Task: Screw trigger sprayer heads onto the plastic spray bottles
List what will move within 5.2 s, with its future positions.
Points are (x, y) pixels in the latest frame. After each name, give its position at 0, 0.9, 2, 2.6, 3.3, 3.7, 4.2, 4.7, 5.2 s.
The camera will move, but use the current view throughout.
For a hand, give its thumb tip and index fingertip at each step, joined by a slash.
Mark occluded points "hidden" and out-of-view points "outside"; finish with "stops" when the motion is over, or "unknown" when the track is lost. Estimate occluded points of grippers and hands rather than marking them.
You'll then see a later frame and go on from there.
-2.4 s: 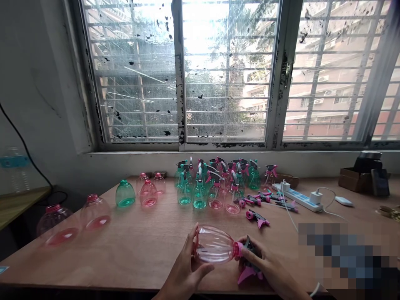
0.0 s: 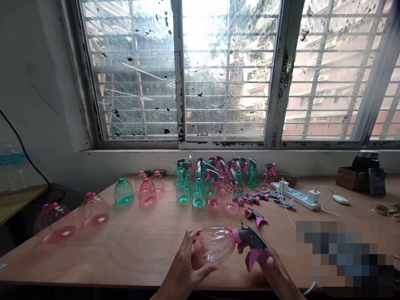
pink translucent bottle: (214, 245) (177, 208) (182, 201) stops
pink and grey trigger sprayer: (252, 242) (180, 188) (183, 181) stops
pink translucent bottle: (147, 193) (147, 193) (146, 191) (146, 214) (185, 237) (185, 237) (184, 236) (191, 242) (191, 243)
pink and grey trigger sprayer: (251, 198) (251, 198) (251, 198) (251, 198) (251, 198) (251, 198) (250, 199) (269, 162) (239, 182)
pink and grey trigger sprayer: (256, 217) (256, 217) (256, 217) (256, 217) (244, 225) (258, 216) (265, 215) stops
left hand: (213, 267)/(204, 231) (180, 219)/(171, 213) (161, 189)/(155, 191) (151, 193)/(142, 199) (192, 242)/(193, 224) (192, 244)/(194, 223) (193, 247)/(174, 216) (195, 257)/(189, 224) (198, 261)/(191, 223)
right hand: (270, 257)/(241, 239) (234, 261)/(226, 256) (237, 268)/(227, 255) (238, 254)/(230, 243) (248, 240)/(243, 226) (253, 229)/(258, 218) (248, 198)/(249, 194) (266, 163)/(274, 152) (246, 195)/(262, 181)

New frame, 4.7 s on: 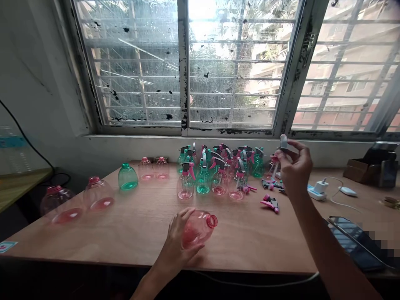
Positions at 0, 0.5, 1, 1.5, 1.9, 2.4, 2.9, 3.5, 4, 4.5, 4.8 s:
pink translucent bottle: (198, 229) (198, 231) (198, 230) (200, 230) (208, 232) (208, 233) (209, 234) (209, 234) (208, 242) (212, 238) (209, 240)
pink and grey trigger sprayer: (284, 150) (262, 171) (256, 184) (233, 199) (249, 218) (256, 224) (260, 227) (262, 232) (265, 237) (268, 232) (264, 238)
left hand: (201, 242)/(194, 211) (204, 246)/(197, 211) (205, 247)/(197, 211) (205, 248)/(196, 211) (207, 251)/(201, 215) (206, 251)/(201, 215) (207, 252)/(202, 215) (207, 253)/(202, 215) (189, 227)/(198, 214) (206, 257)/(198, 210) (198, 238)/(198, 215)
right hand: (278, 152)/(288, 141) (262, 185)/(282, 171) (259, 201)/(276, 188) (232, 214)/(243, 205) (239, 229)/(236, 226) (238, 232)/(238, 232) (237, 236)/(234, 230) (235, 238)/(237, 234) (235, 242)/(233, 232) (239, 234)/(240, 236) (234, 243)/(231, 233)

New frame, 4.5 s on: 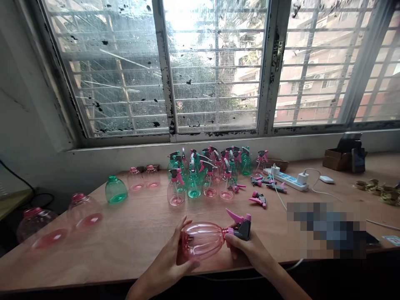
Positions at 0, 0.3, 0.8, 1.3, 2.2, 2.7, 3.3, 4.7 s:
pink and grey trigger sprayer: (241, 227) (239, 233) stops
left hand: (197, 260)/(188, 215) (188, 243)/(189, 220) (196, 265)/(188, 217) (194, 258)/(186, 217) stops
right hand: (226, 233)/(229, 235) (222, 243)/(221, 233) (224, 240)/(225, 235) (221, 245)/(219, 226) (222, 239)/(219, 226) (221, 244)/(221, 235) (222, 244)/(224, 239) (221, 239)/(221, 235)

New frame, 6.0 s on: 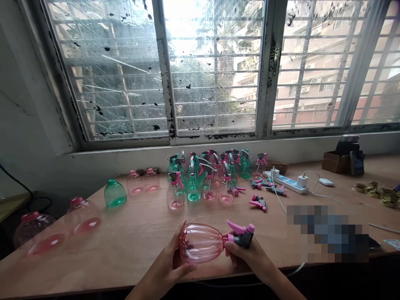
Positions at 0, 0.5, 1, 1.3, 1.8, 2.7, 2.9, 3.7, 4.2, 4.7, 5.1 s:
right hand: (227, 242)/(225, 239) (224, 245)/(223, 240) (223, 244)/(224, 247) (222, 246)/(226, 245) (222, 248)/(227, 247) (221, 246)/(226, 249) (222, 247)/(227, 252) (222, 247)/(226, 249) stops

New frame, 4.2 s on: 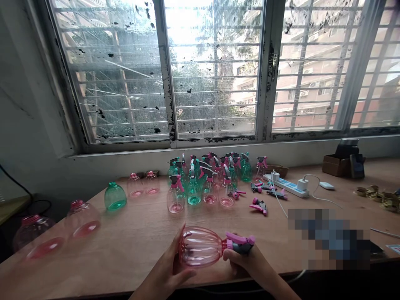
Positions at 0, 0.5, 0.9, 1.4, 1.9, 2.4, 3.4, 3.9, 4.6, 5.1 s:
left hand: (193, 269)/(182, 223) (193, 269)/(183, 223) (193, 271)/(185, 225) (194, 269)/(187, 224) (192, 264)/(181, 222) (192, 265)/(183, 223) (194, 268)/(189, 224) (196, 273)/(193, 229) (194, 268)/(184, 223) (197, 271)/(194, 228)
right hand: (222, 251)/(227, 256) (222, 251)/(227, 255) (222, 252)/(225, 254) (222, 252)/(224, 252) (223, 249)/(227, 259) (225, 247)/(220, 234) (228, 243)/(223, 238) (223, 249)/(223, 253) (224, 247)/(225, 255) (223, 249)/(226, 256)

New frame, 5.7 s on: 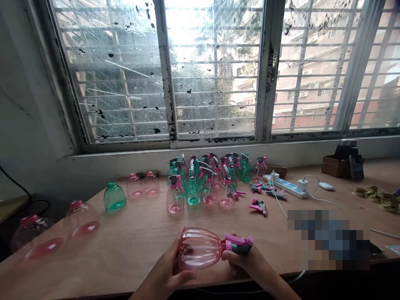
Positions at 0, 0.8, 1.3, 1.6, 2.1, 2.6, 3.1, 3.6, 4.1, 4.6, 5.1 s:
right hand: (222, 253)/(225, 255) (223, 249)/(219, 237) (221, 253)/(226, 257) (222, 250)/(219, 241) (222, 251)/(227, 258) (222, 250)/(225, 257) (221, 251)/(221, 241) (224, 249)/(221, 240) (223, 248)/(221, 236) (222, 253)/(222, 245) (221, 251)/(221, 248)

